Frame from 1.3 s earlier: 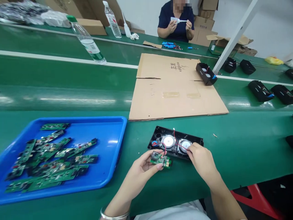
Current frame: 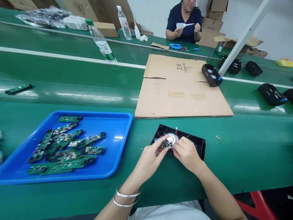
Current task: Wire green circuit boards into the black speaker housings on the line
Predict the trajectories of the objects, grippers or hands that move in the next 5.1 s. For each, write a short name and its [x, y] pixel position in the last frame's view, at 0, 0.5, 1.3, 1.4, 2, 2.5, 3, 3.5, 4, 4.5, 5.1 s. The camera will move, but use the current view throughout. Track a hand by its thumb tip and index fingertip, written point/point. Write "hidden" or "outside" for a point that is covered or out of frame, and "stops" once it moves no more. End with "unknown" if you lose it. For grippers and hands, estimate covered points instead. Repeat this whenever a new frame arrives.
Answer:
left hand: [168, 148]/[171, 136] [169, 147]/[172, 136] [166, 146]/[169, 139] [166, 147]/[166, 139] [169, 145]/[171, 139] [171, 145]/[172, 136] [169, 143]/[168, 131] [169, 145]/[172, 135] [169, 146]/[174, 136] [169, 148]/[175, 144] [170, 150]/[170, 145]
right hand: [173, 146]/[172, 151] [173, 146]/[173, 152] [171, 141]/[171, 137] [173, 138]/[173, 136] [176, 147]/[171, 149] [176, 145]/[174, 148] [178, 144]/[173, 146] [174, 148]/[174, 154] [175, 147]/[175, 152] [173, 146]/[175, 149] [187, 162]/[194, 133]

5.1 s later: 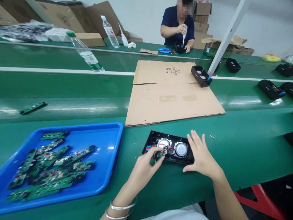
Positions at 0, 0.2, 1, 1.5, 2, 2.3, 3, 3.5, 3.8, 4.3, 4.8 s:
black speaker housing: [170, 147] [172, 149] [245, 134] [245, 134] [245, 134] [245, 134] [245, 134] [245, 134] [245, 134] hidden hidden
black speaker housing: [201, 76] [201, 76] [201, 76] [195, 93] [188, 108] [192, 112] [170, 155] stops
green circuit board: [82, 153] [82, 153] [82, 153] [82, 153] [82, 153] [82, 153] [82, 151] [129, 162] [134, 164] [130, 162] [131, 171]
right hand: [182, 166]/[186, 135] [185, 164]/[187, 138] [246, 125]/[256, 121] unknown

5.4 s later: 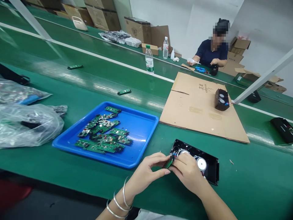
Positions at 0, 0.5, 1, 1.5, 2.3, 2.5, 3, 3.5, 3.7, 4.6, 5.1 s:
green circuit board: [170, 161] [171, 166] [172, 168] [171, 171] [173, 171] [173, 164] [175, 166] [152, 166] [157, 173] [182, 161] [182, 160]
left hand: [169, 170]/[172, 164] [167, 169]/[176, 161] [167, 170]/[176, 163] [165, 173]/[177, 168] [168, 171]/[175, 170] [170, 167]/[176, 160] [170, 168]/[178, 163] [155, 171]/[159, 161] [158, 179]/[160, 169] [185, 163]/[184, 158] [185, 164]/[186, 156]
right hand: [172, 164]/[170, 166] [182, 165]/[179, 168] [180, 165]/[181, 172] [178, 168]/[182, 175] [177, 167]/[180, 168] [186, 160]/[182, 161] [185, 165]/[179, 169] [203, 160]/[197, 161] [204, 170]/[194, 174] [190, 163]/[187, 165] [190, 162]/[187, 169]

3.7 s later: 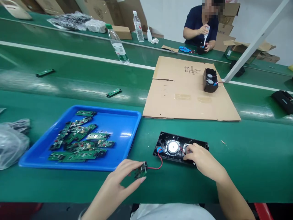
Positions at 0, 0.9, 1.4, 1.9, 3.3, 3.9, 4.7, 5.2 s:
black speaker housing: [181, 149] [181, 149] [181, 149] [181, 149] [181, 149] [181, 149] [181, 150] [248, 145]
green circuit board: [141, 170] [168, 153] [170, 151] [167, 155] [172, 149] [172, 151] [172, 158] hidden
left hand: [142, 176]/[145, 165] [171, 154]/[172, 149] [173, 155]/[174, 147] [170, 156]/[174, 153] [175, 152]/[174, 145] [174, 154]/[176, 148] [173, 173]/[175, 169] unknown
right hand: [195, 156]/[185, 161] [180, 152]/[176, 155] [177, 152]/[177, 158] [174, 152]/[171, 151] [182, 151]/[179, 154] [178, 151]/[177, 157] [186, 165]/[183, 143] [241, 146]/[257, 140]

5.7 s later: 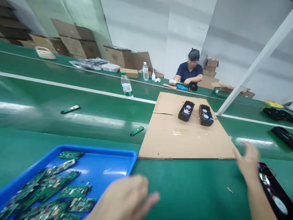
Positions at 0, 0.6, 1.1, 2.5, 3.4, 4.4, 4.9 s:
black speaker housing: [186, 111] [187, 115] [175, 147] [190, 202] stops
green circuit board: [136, 131] [137, 131] [111, 196] outside outside outside [175, 218]
left hand: [146, 172]/[142, 177] [140, 132]/[139, 131] [116, 200]/[123, 187] outside/[135, 206] outside/[143, 215] outside/[171, 217] outside/[175, 199]
right hand: [231, 148]/[236, 141] [177, 126]/[179, 123] [185, 150]/[183, 150] outside outside [186, 215]/[181, 218] [182, 212]/[179, 218]

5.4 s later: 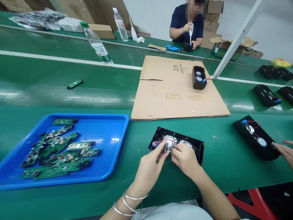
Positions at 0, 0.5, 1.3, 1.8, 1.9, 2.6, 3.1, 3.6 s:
left hand: [166, 153]/[168, 140] [168, 150]/[171, 141] [166, 154]/[175, 148] [166, 153]/[169, 145] [166, 153]/[167, 146] [168, 151]/[165, 155] [168, 152]/[167, 156] [168, 154]/[168, 158]
right hand: [172, 150]/[173, 157] [174, 150]/[174, 159] [172, 151]/[171, 148] [170, 150]/[170, 147] [173, 148]/[172, 146] [175, 149]/[171, 151] [175, 148]/[172, 152] [174, 149]/[172, 145]

